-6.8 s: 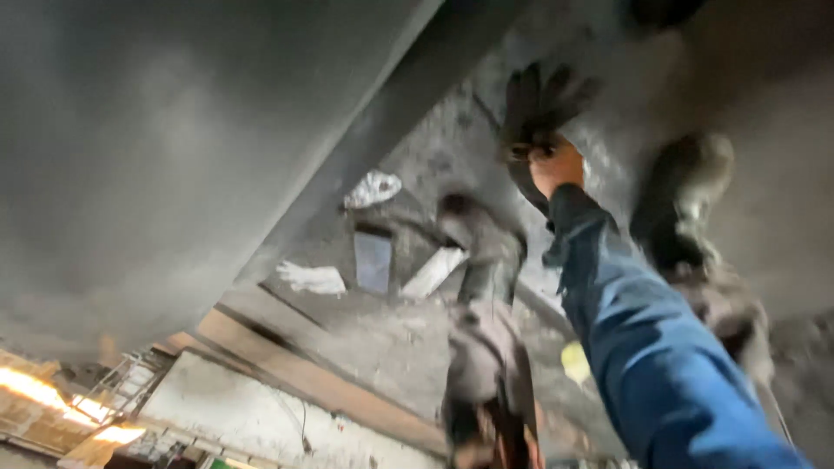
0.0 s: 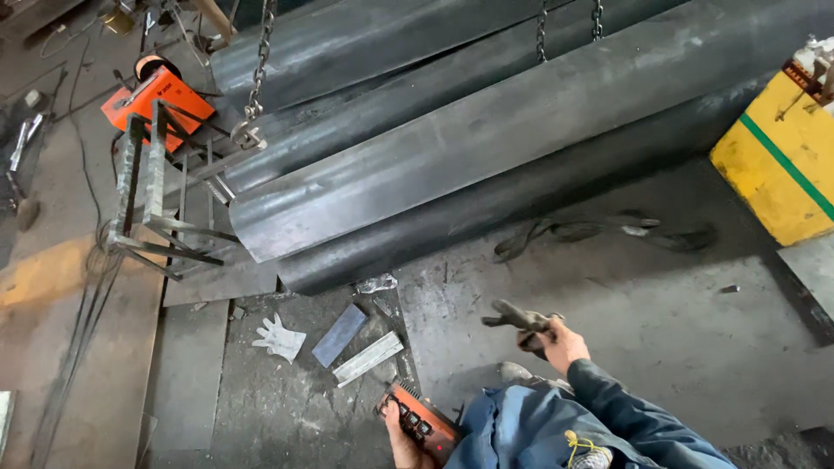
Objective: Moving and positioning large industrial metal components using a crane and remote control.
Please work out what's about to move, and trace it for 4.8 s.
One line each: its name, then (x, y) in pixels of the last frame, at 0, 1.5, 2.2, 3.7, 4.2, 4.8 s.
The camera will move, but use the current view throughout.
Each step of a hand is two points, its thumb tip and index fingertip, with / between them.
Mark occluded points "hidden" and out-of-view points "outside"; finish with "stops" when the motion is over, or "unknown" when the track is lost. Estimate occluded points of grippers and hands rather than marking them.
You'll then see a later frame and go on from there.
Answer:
orange crane remote control: (422, 422) (436, 405) (442, 403) (401, 432) (402, 434) (390, 421)
dark work glove: (524, 326) (452, 348) (450, 348) (458, 364) (457, 367) (467, 371)
dark work glove: hidden hidden hidden (415, 382) (416, 386) (397, 375)
left hand: (389, 406)/(404, 393) (435, 398)/(404, 363) (436, 386)/(435, 372) (367, 420)/(377, 410) (370, 420)/(383, 404) (356, 411)/(366, 398)
right hand: (541, 334)/(546, 327) (468, 361)/(457, 355) (466, 368)/(453, 360) (470, 366)/(467, 356) (468, 366)/(468, 359) (483, 367)/(480, 361)

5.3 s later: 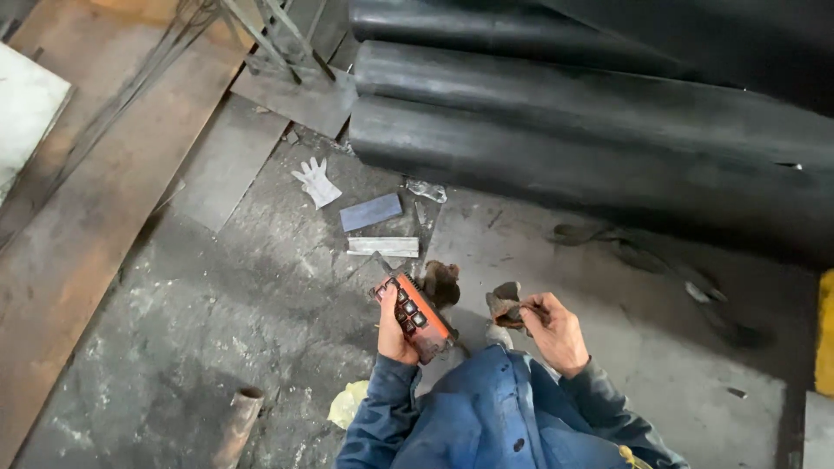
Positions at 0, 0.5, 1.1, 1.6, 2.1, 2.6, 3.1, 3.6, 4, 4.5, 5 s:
orange crane remote control: (416, 315) (424, 297) (425, 307) (456, 328) (523, 331) (487, 356) (513, 354) (486, 387) (440, 403) (437, 409) (438, 398)
dark work glove: (507, 306) (528, 308) (522, 332) (538, 354) (642, 374) (607, 362) (616, 420) (623, 436) (634, 407) (612, 447) (583, 443)
dark work glove: (440, 283) (445, 271) (447, 275) (489, 307) (563, 316) (523, 336) (544, 339) (507, 365) (456, 375) (452, 378) (460, 372)
left hand: (392, 289)/(404, 283) (405, 279)/(416, 268) (410, 287)/(412, 276) (444, 298)/(457, 295) (511, 299)/(524, 302) (472, 321)/(477, 313) (501, 328)/(503, 314) (479, 386)/(480, 362) (429, 403)/(430, 373) (423, 405)/(423, 374) (428, 392)/(433, 366)
right hand: (524, 313)/(524, 308) (548, 313)/(547, 310) (542, 340)/(541, 332) (558, 364)/(560, 357) (654, 389)/(656, 385) (618, 376)/(622, 369) (632, 427)/(633, 419) (640, 432)/(646, 433) (651, 407)/(662, 410) (633, 450)/(637, 449) (604, 452)/(606, 445)

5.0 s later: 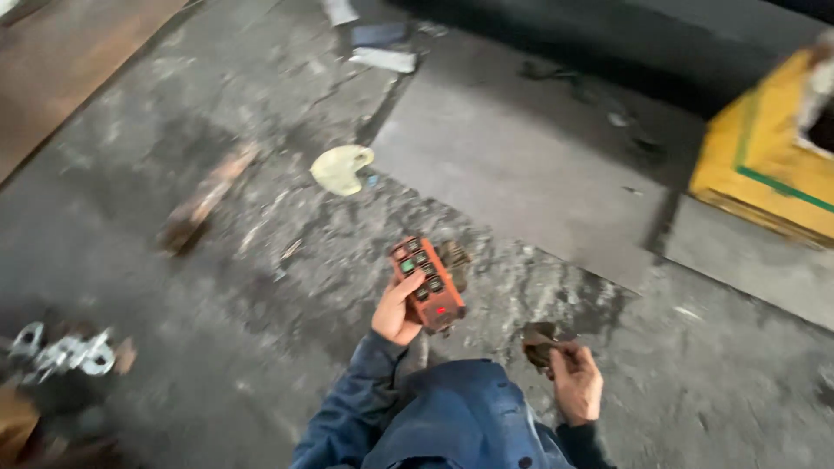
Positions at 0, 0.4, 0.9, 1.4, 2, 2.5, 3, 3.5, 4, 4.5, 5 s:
orange crane remote control: (427, 283) (468, 286) (469, 317) (490, 306) (502, 309) (493, 325) (530, 365) (591, 381) (699, 420) (818, 463) outside
dark work glove: (542, 347) (554, 370) (553, 350) (557, 323) (567, 327) (705, 343) (676, 386) (732, 420) outside outside outside
dark work glove: (453, 263) (499, 262) (501, 291) (525, 288) (540, 296) (537, 311) (570, 363) (637, 383) (745, 438) outside outside
left hand: (420, 275)/(427, 255) (460, 281)/(463, 251) (465, 311)/(471, 276) (486, 298)/(495, 265) (497, 299)/(509, 274) (491, 319)/(505, 295) (530, 351)/(540, 327) (599, 375)/(603, 342) (716, 409)/(720, 387) outside outside
right hand: (559, 355)/(562, 350) (567, 379)/(568, 376) (565, 358)/(567, 354) (568, 333)/(570, 327) (578, 336)/(582, 332) (670, 382)/(688, 377) (675, 438)/(685, 438) outside outside outside outside

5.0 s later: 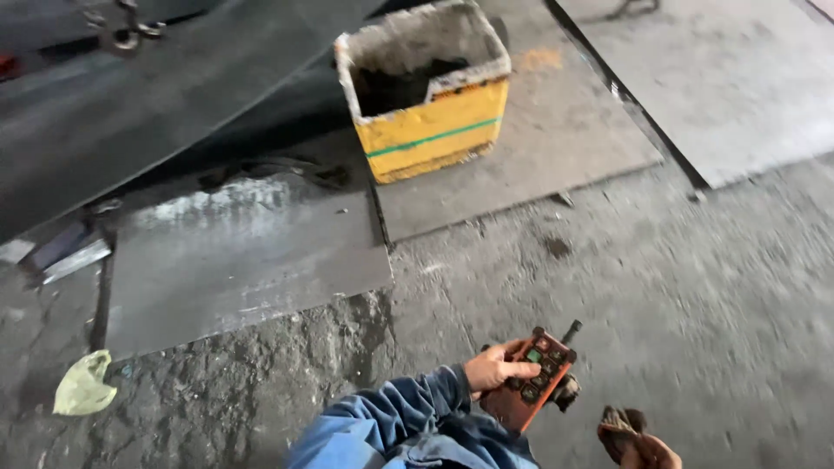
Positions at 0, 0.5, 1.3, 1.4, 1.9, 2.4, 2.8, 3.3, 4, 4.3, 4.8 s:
orange crane remote control: (529, 379) (525, 293) (502, 260) (501, 259) (482, 251) (490, 260) (486, 266) (479, 266) (476, 269) (459, 283) (402, 405)
dark work glove: (620, 431) (618, 295) (570, 251) (578, 253) (585, 253) (592, 252) (582, 263) (575, 254) (573, 255) (543, 266) (392, 281)
dark work glove: (564, 392) (556, 285) (525, 242) (525, 242) (504, 232) (513, 241) (512, 246) (507, 246) (502, 247) (479, 258) (401, 362)
left hand: (534, 364)/(541, 346) (523, 279)/(524, 269) (492, 247)/(487, 239) (493, 247)/(486, 238) (474, 243)/(469, 234) (478, 249)/(479, 241) (478, 255)/(479, 244) (470, 254)/(475, 246) (465, 258)/(467, 249) (450, 276)/(445, 264) (381, 406)/(373, 388)
right hand: (631, 435)/(645, 437) (629, 289)/(635, 288) (570, 237)/(571, 232) (579, 237)/(580, 232) unknown

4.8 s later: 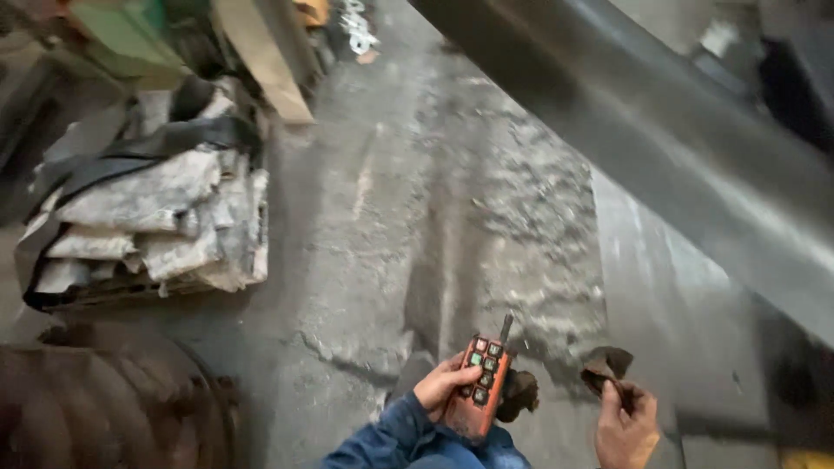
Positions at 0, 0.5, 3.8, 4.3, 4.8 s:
orange crane remote control: (477, 387) (357, 273) hidden (291, 50) (343, 13)
dark work glove: (606, 371) (493, 162) outside outside (510, 2)
dark work glove: (519, 393) (391, 255) hidden (312, 66) (365, 26)
long curved steel component: (665, 150) (665, 150) (495, 53) (449, 73) (519, 69)
left hand: (479, 368)/(493, 352) (351, 259)/(367, 247) unknown
right hand: (614, 387)/(629, 394) (505, 177)/(515, 177) outside (447, 4)/outside (517, 16)/(523, 10)

